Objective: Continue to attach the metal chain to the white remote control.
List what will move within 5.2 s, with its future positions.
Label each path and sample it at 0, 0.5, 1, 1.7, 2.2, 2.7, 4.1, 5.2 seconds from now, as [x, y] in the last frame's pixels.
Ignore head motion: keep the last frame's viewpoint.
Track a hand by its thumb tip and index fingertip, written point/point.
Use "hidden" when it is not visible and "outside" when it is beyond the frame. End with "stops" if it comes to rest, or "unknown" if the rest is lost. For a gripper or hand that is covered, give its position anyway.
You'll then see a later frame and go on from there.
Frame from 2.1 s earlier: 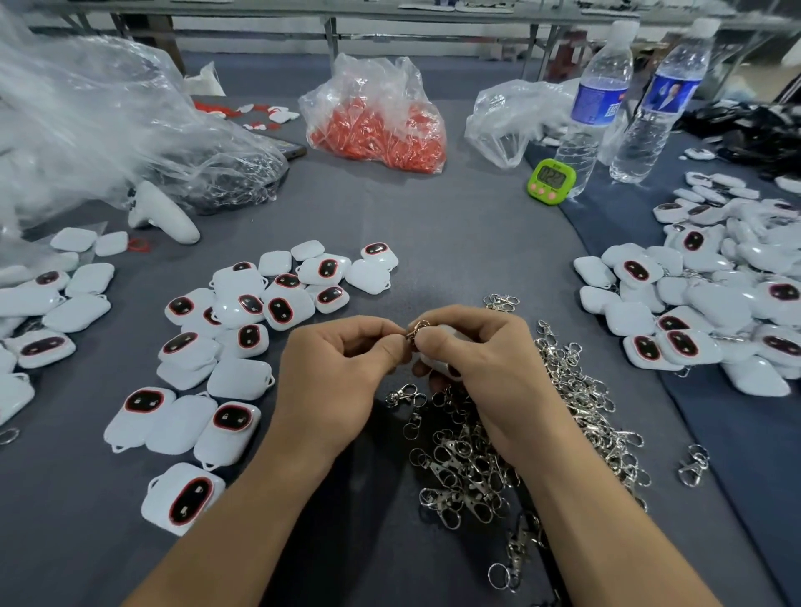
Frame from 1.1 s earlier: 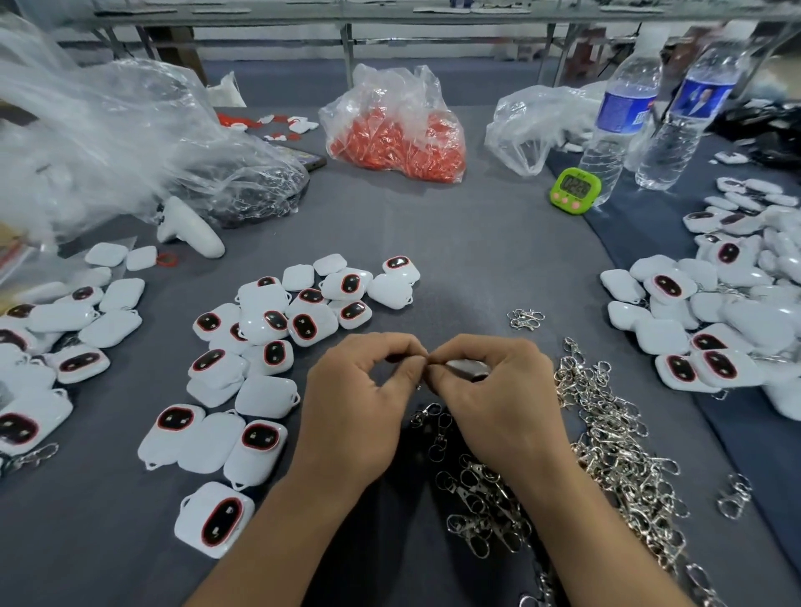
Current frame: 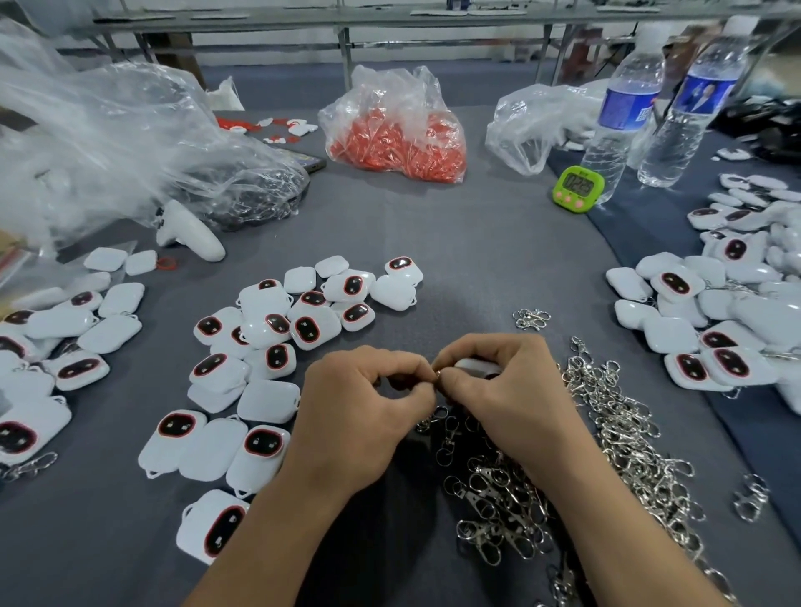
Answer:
white remote control: [477, 367] [469, 357] [455, 364] [459, 377] [464, 371] [480, 364] [462, 352] [473, 350]
metal keychain clasp: [437, 374] [402, 368] hidden hidden [422, 380] [452, 385] [424, 357] [443, 362]
left hand: [432, 390]/[440, 379] [396, 385]/[394, 382] [426, 392]/[418, 390] [425, 392]/[410, 411] [436, 385]/[433, 383] [453, 374]/[457, 372] [432, 362]/[440, 366] [453, 364]/[468, 380]
right hand: [444, 377]/[428, 371] [463, 374]/[453, 348] [436, 361]/[448, 347] [445, 383]/[452, 369] [456, 379]/[459, 361] [472, 371]/[468, 353] [454, 355]/[449, 338] [468, 343]/[455, 328]

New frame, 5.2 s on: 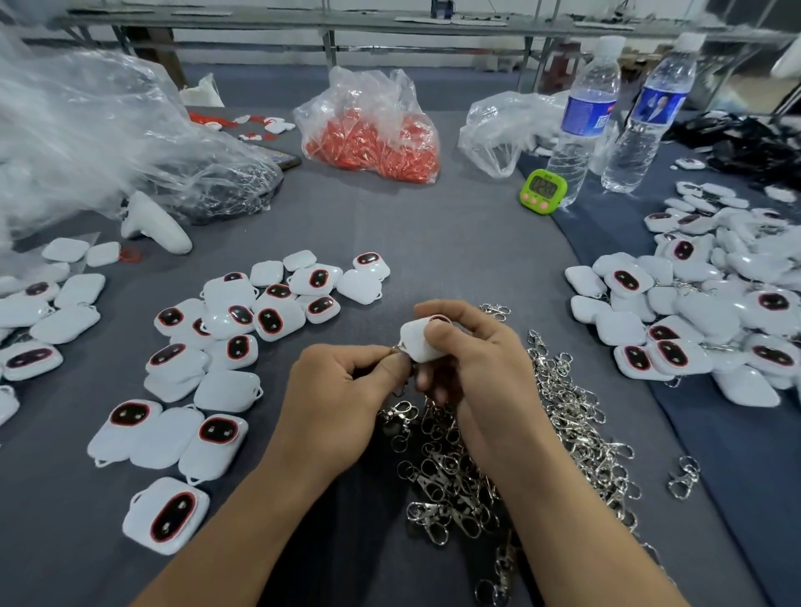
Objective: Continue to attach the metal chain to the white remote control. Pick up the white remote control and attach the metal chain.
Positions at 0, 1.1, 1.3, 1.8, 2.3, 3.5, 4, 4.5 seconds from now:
white remote control: [427, 338] [437, 335] [425, 349] [536, 308] [671, 257] stops
white remote control: [278, 318] [278, 318] [278, 318] [278, 318] [278, 318] [394, 315] [416, 332] [415, 353]
metal keychain clasp: hidden hidden hidden [430, 405] [418, 370] [353, 375] [376, 375] [373, 367]
left hand: [409, 353]/[422, 367] [404, 355]/[407, 345] [408, 360]/[406, 344] [447, 419]/[448, 381] [416, 396]/[427, 361] [399, 343]/[391, 308] [359, 375]/[367, 372] [366, 364]/[382, 350]
right hand: [426, 333]/[413, 318] [439, 326]/[433, 317] [429, 336]/[419, 324] [502, 308]/[515, 274] [423, 379]/[389, 370] [389, 325]/[374, 326] [406, 339]/[405, 337] [390, 375]/[391, 359]

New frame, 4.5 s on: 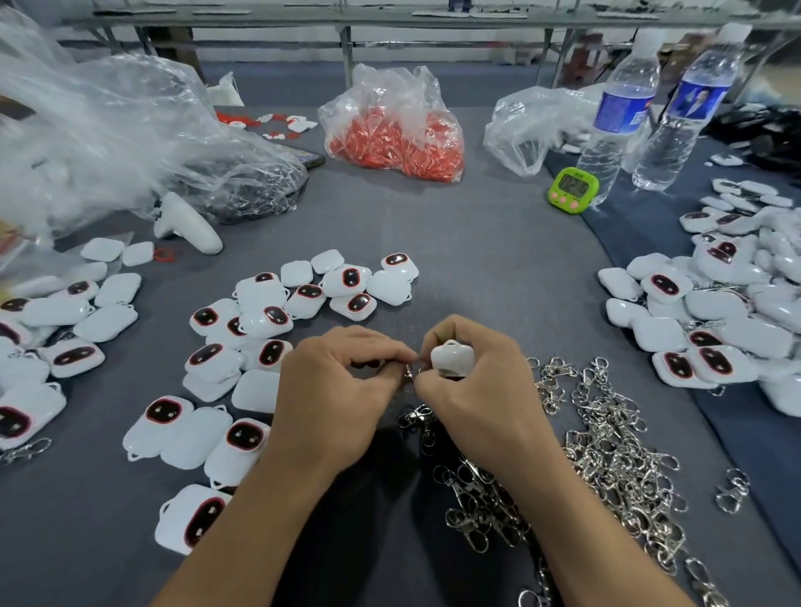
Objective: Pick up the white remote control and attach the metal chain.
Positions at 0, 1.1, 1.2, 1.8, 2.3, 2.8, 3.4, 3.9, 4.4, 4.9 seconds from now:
white remote control: [452, 358] [466, 364] [471, 363] [482, 360] [474, 364] [411, 393] [487, 339] [455, 355] [447, 361] [448, 361]
metal keychain clasp: [411, 372] [420, 368] [424, 368] [429, 378] [421, 381] [417, 377] [414, 372] [421, 381] [419, 380] hidden
left hand: [400, 367]/[419, 354] [411, 371]/[420, 363] [417, 372]/[425, 361] [425, 378]/[432, 364] [417, 389]/[425, 377] [344, 341]/[345, 349] [403, 388]/[400, 391] [424, 380]/[426, 372] [420, 382]/[424, 379] [420, 384]/[427, 382]
right hand: [426, 379]/[427, 363] [421, 368]/[418, 360] [425, 367]/[423, 362] [429, 364]/[427, 362] [424, 372]/[422, 370] [412, 394]/[364, 388] [479, 353]/[476, 320] [439, 353]/[461, 337] [441, 357]/[445, 347] [446, 356]/[445, 343]

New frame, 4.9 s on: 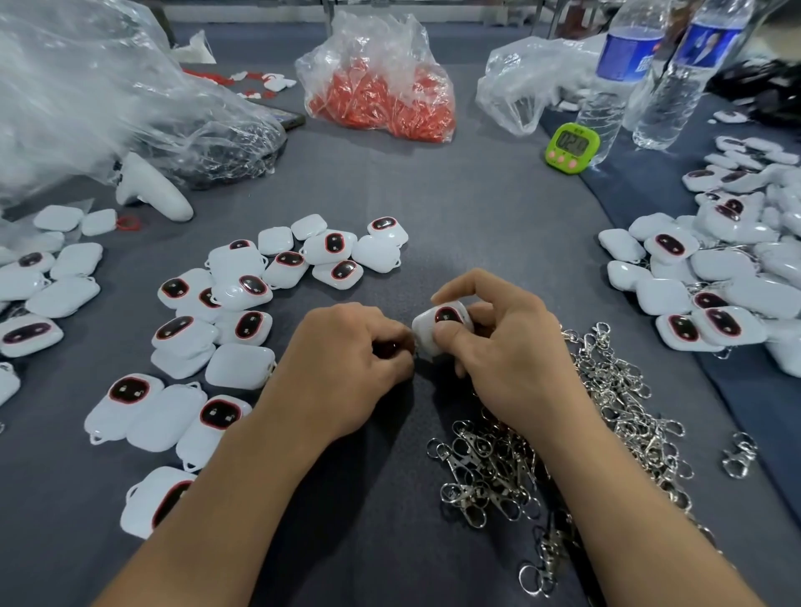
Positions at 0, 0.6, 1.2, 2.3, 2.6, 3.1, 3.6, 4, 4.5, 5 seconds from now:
white remote control: [442, 328] [445, 336] [472, 318] [437, 320] [448, 308] [469, 311] [467, 311] [466, 312] [453, 308] [450, 315]
metal keychain clasp: hidden hidden [436, 358] [406, 334] [412, 314] [415, 331] [418, 322] [423, 332] [409, 326] [386, 313]
left hand: [412, 355]/[419, 353] [420, 350]/[412, 351] [436, 328]/[442, 326] [408, 338]/[398, 353] [419, 321]/[431, 311] [422, 313]/[432, 305] [419, 328]/[425, 333] [428, 331]/[431, 348] [424, 325]/[423, 341] [393, 315]/[390, 305]
right hand: [440, 324]/[437, 310] [434, 335]/[439, 325] [462, 311]/[464, 301] [440, 313]/[441, 302] [451, 305]/[448, 290] [453, 306]/[449, 294] [453, 305]/[449, 292] [453, 306]/[447, 292] [446, 306]/[436, 294] [442, 348]/[421, 326]

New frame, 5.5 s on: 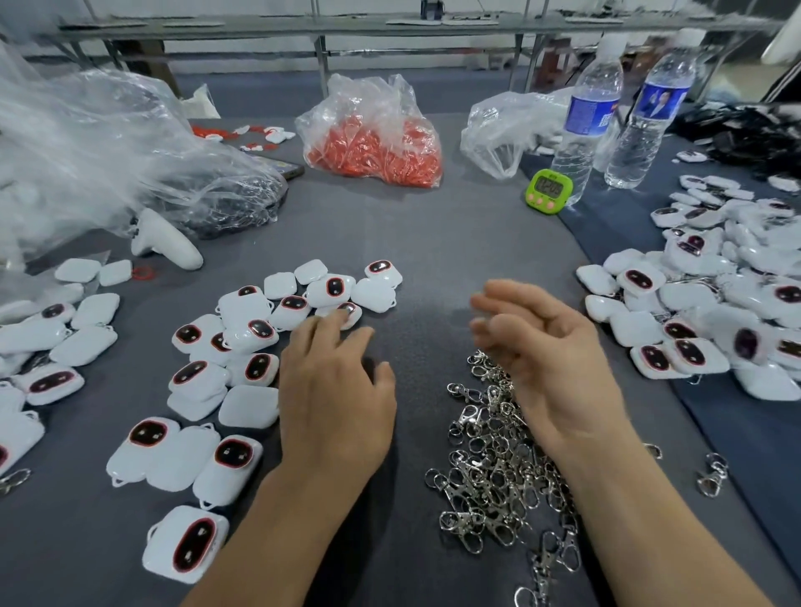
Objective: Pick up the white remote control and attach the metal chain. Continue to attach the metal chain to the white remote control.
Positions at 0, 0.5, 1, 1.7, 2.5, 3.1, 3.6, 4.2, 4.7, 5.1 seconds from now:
white remote control: [738, 335] [751, 405] stops
metal keychain clasp: [472, 363] [577, 372] [705, 384] stops
white remote control: [344, 315] [372, 348] [411, 348] [469, 346] [456, 333] [464, 363] [435, 381] [469, 363] stops
metal keychain clasp: hidden hidden [409, 387] [415, 382] [400, 382] [418, 354] [366, 392] [404, 355] [420, 351] [421, 367]
left hand: [380, 365]/[363, 332] [390, 358]/[369, 310] [384, 345]/[388, 325] [429, 381]/[440, 366] [387, 365]/[397, 357] [410, 350]/[422, 345] [346, 306]/[349, 318] [401, 353]/[403, 348] [416, 348]/[422, 342] [416, 362]/[422, 360]
right hand: [477, 333]/[485, 293] [416, 401]/[377, 357] [421, 373]/[402, 327] [481, 344]/[473, 330] [447, 337]/[447, 329] [416, 366]/[419, 361] [414, 378]/[385, 364] [440, 359]/[417, 350] [419, 357]/[419, 351] [426, 362]/[425, 363]

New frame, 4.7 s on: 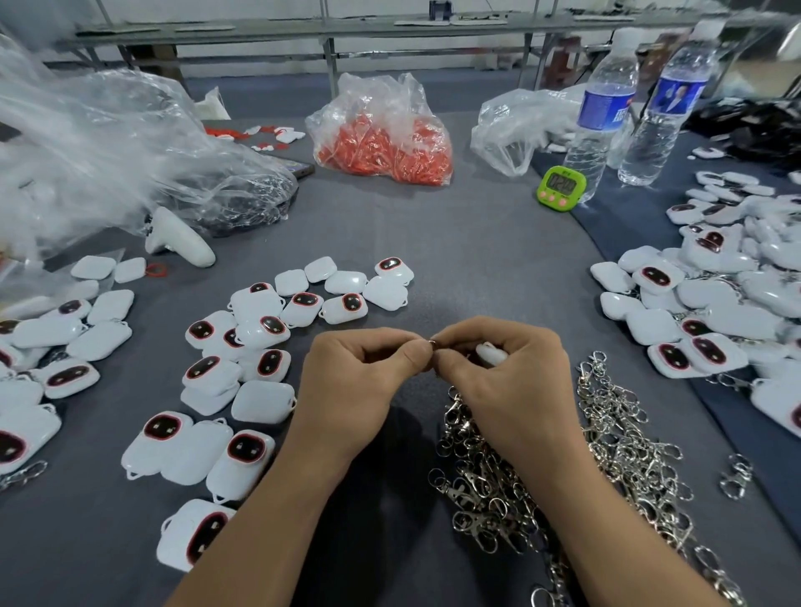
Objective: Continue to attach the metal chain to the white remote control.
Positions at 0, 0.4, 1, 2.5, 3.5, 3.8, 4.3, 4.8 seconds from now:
white remote control: [491, 354] [487, 359] [490, 356] [490, 354] [442, 369] [442, 371] [444, 372] [468, 351]
metal keychain clasp: [433, 347] [434, 363] [438, 364] [394, 356] hidden hidden hidden [438, 345]
left hand: [429, 344]/[435, 338] [428, 359]/[435, 357] [429, 363]/[439, 360] [394, 379]/[388, 382] [423, 382]/[416, 381] [419, 380]/[406, 390] [420, 379]/[412, 386] [434, 344]/[438, 327]
right hand: [431, 353]/[432, 347] [438, 359]/[438, 360] [441, 353]/[438, 358] [478, 378]/[468, 369] [429, 353]/[440, 353] [430, 361]/[439, 364] [439, 358]/[439, 365] [468, 329]/[448, 343]

